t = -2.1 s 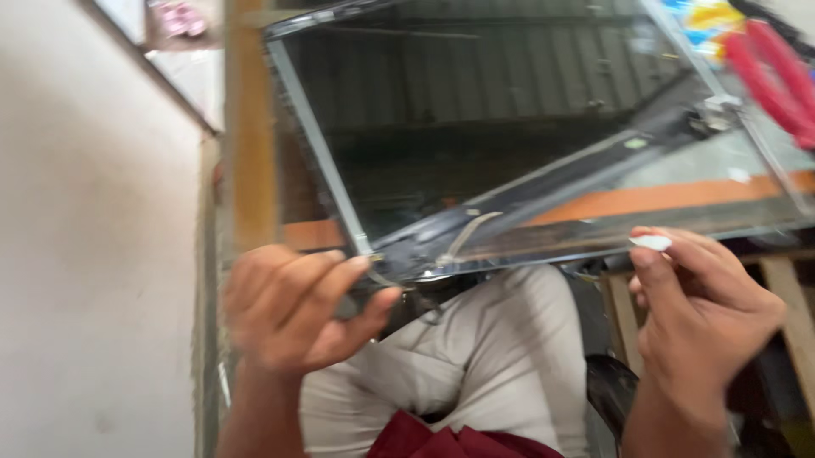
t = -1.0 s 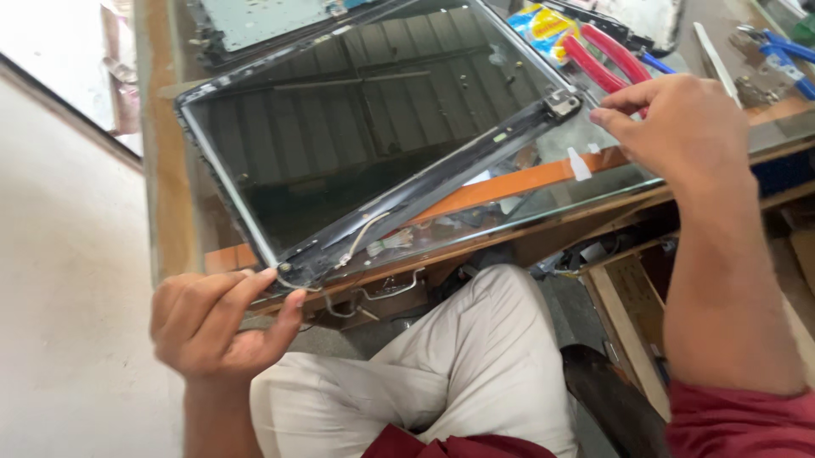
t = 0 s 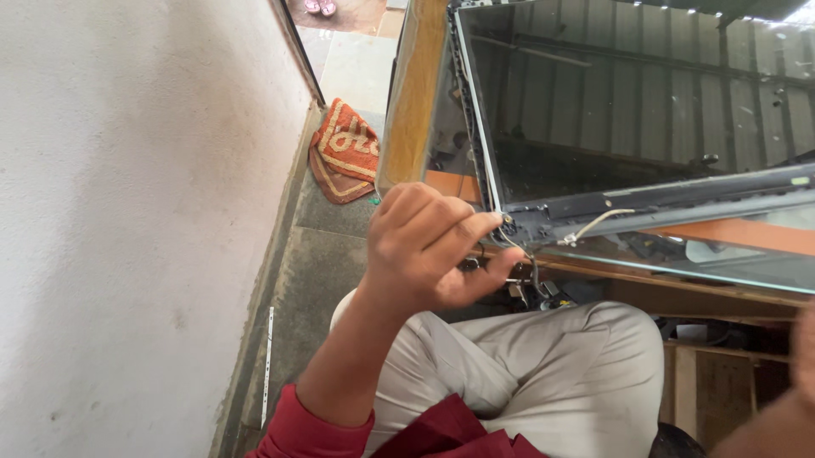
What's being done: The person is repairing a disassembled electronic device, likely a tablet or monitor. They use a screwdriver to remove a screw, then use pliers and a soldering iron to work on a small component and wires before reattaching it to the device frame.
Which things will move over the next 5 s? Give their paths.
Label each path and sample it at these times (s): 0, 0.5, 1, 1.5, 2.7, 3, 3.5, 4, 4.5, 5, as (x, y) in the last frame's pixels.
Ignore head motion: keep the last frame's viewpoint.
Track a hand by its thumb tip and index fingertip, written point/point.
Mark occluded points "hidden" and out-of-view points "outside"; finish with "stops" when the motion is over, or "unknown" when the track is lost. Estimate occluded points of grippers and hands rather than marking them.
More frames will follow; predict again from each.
long metal tweezers: (743, 238) (627, 263) (590, 273) (577, 272) (587, 281) (587, 281) (592, 284) (600, 284) (597, 286) (586, 278)
right hand: (793, 269)/(785, 243) (563, 255)/(581, 242) (550, 288)/(555, 257) (534, 284)/(540, 251) (534, 286)/(545, 262) (541, 285)/(548, 261) (541, 287)/(546, 259) (543, 285)/(547, 256) (544, 287)/(551, 259) (527, 291)/(526, 258)

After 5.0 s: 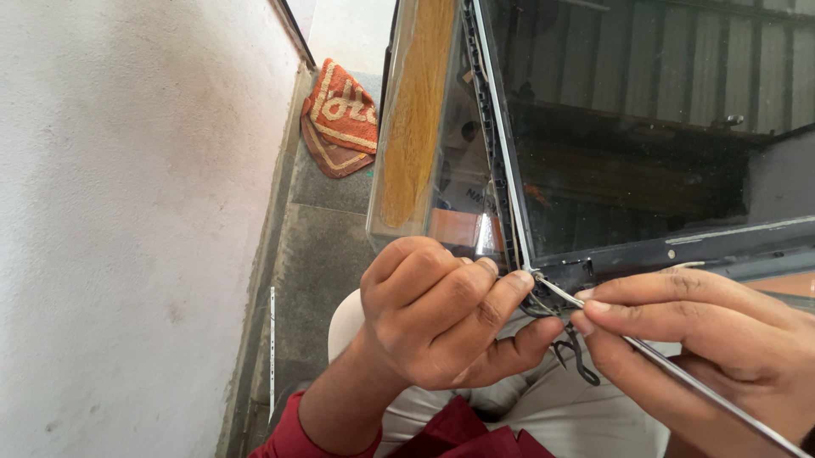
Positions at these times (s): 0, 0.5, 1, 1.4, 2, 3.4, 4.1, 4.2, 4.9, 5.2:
long metal tweezers: (672, 369) (673, 367) (673, 367) (761, 349) outside hidden hidden hidden hidden hidden
small black plastic piece with screw and brass insert: hidden hidden hidden hidden hidden hidden hidden hidden (659, 330) (694, 363)
left hand: (561, 316)/(524, 272) (561, 316)/(526, 272) (560, 315)/(524, 273) (566, 325)/(518, 282) (519, 309)/(494, 278) (492, 280)/(473, 287) (511, 310)/(494, 297) (528, 328)/(519, 286) (553, 319)/(552, 301) (664, 378)/(694, 344)
right hand: (577, 351)/(579, 314) (594, 345)/(598, 309) (587, 334)/(596, 306) (687, 313)/(712, 308) outside outside unknown

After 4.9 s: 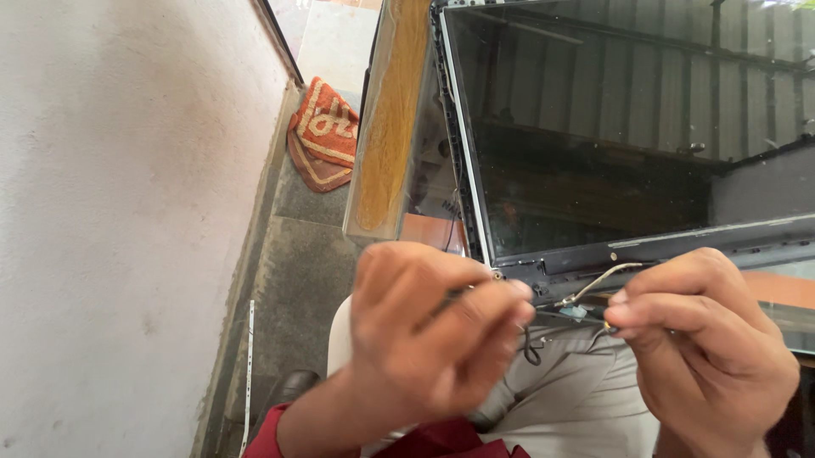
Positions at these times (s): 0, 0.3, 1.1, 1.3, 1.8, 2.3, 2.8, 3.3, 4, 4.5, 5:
small black plastic piece with screw and brass insert: (610, 328) (633, 351) (621, 336) (627, 334) hidden hidden hidden (677, 429) (655, 446) (651, 403) (651, 402)
left hand: (513, 313)/(511, 295) (602, 358)/(621, 327) (618, 337)/(624, 312) (619, 338)/(622, 313) (608, 344)/(620, 316) (614, 332)/(624, 324) (613, 366)/(621, 363) (658, 414)/(671, 415) (641, 444)/(650, 436) (636, 411)/(640, 400) (646, 404)/(645, 392)
right hand: (610, 306)/(622, 304) (620, 330)/(626, 328) (604, 332)/(621, 311) (609, 330)/(622, 311) (612, 328)/(622, 316) (613, 330)/(613, 315) (644, 390)/(641, 368) (700, 445)/(702, 414) outside outside (765, 397)/outside

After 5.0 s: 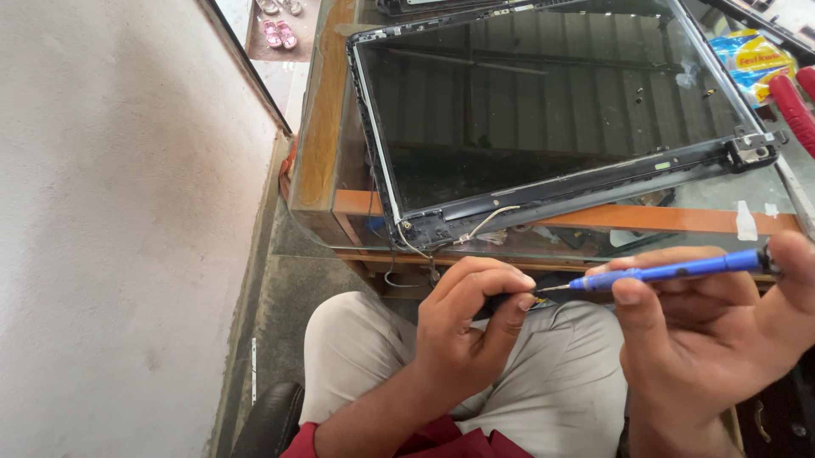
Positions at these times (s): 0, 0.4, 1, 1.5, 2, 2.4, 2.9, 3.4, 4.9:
small black plastic piece with screw and brass insert: (530, 291) (553, 271) (553, 267) (552, 266) (549, 265) (550, 263) (551, 260) (549, 261) (553, 312)
blue precision screwdriver: (662, 272) (687, 264) (682, 261) (677, 259) (680, 266) (678, 276) (675, 261) (675, 266) (625, 315)
left hand: (528, 295)/(524, 284) (548, 269)/(546, 264) (549, 264)/(548, 261) (545, 261)/(549, 258) (538, 261)/(547, 259) (541, 260)/(548, 255) (543, 260)/(550, 254) (538, 260)/(547, 256) (546, 323)/(548, 310)
right hand: (622, 280)/(772, 240) (620, 262)/(781, 245) (618, 258)/(769, 248) (617, 264)/(765, 256) (617, 263)/(762, 263) (613, 267)/(771, 277) (631, 256)/(764, 254) (643, 260)/(779, 262) (570, 323)/(567, 314)

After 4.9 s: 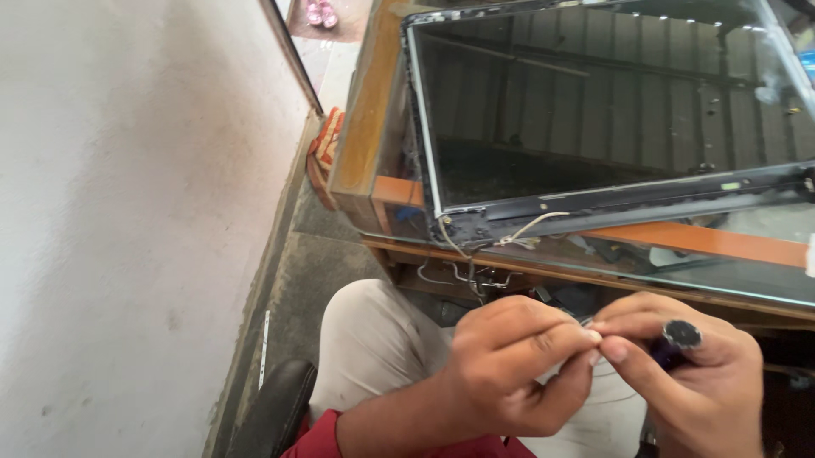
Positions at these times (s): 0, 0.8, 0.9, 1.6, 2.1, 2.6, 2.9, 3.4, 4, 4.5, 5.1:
small black plastic piece with screw and brass insert: (591, 333) hidden hidden hidden (652, 179) (651, 184) (642, 188) (637, 190) (668, 171) (675, 200) (677, 208)
blue precision screwdriver: (670, 346) (668, 280) (670, 262) (689, 186) (703, 170) (706, 175) (703, 183) (699, 187) (705, 175) (712, 192) (730, 202)
left hand: (587, 346)/(593, 333) (580, 282)/(585, 257) (590, 269)/(590, 247) (636, 201)/(652, 182) (672, 185)/(668, 175) (658, 182)/(656, 175) (648, 190)/(647, 176) (640, 196)/(630, 179) (665, 179)/(664, 161) (646, 204)/(690, 181) (670, 212)/(675, 191)
right hand: (605, 346)/(602, 336) (606, 285)/(594, 287) (605, 263)/(592, 266) (635, 192)/(617, 199) (654, 179)/(633, 191) (653, 183)/(631, 192) (645, 194)/(629, 192) (643, 193)/(625, 192) (671, 174)/(645, 179) (672, 197)/(661, 199) (686, 209)/(668, 205)

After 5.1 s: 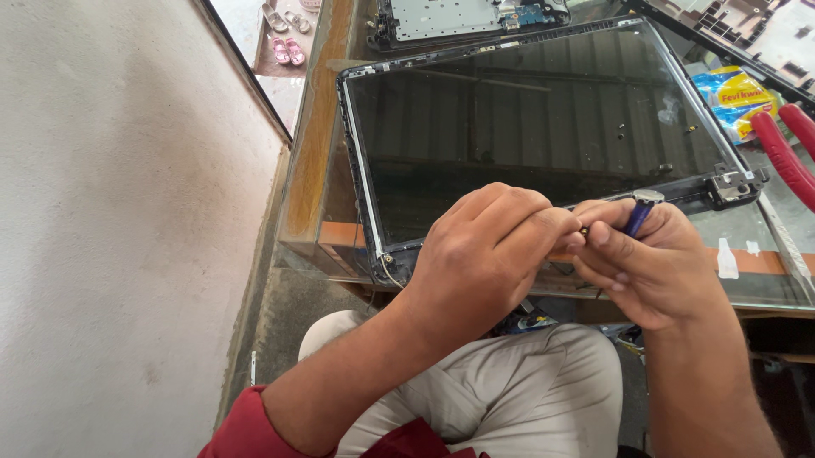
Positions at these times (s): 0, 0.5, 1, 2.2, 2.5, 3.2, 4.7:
small black plastic piece with screw and brass insert: (583, 233) (600, 241) hidden (574, 359) (560, 364) (552, 359) (535, 361)
blue precision screwdriver: (635, 220) (635, 222) (641, 216) (632, 366) (612, 372) hidden outside
left hand: (565, 243)/(563, 225) (578, 253)/(578, 233) (567, 257)/(592, 221) (569, 366)/(581, 358) (566, 375)/(568, 365) (539, 360)/(550, 354) (532, 358)/(546, 358)
right hand: (601, 229)/(585, 226) (608, 232)/(597, 236) (605, 229)/(588, 230) (575, 357)/(567, 345) (562, 365)/(552, 349) outside (711, 446)/(634, 447)

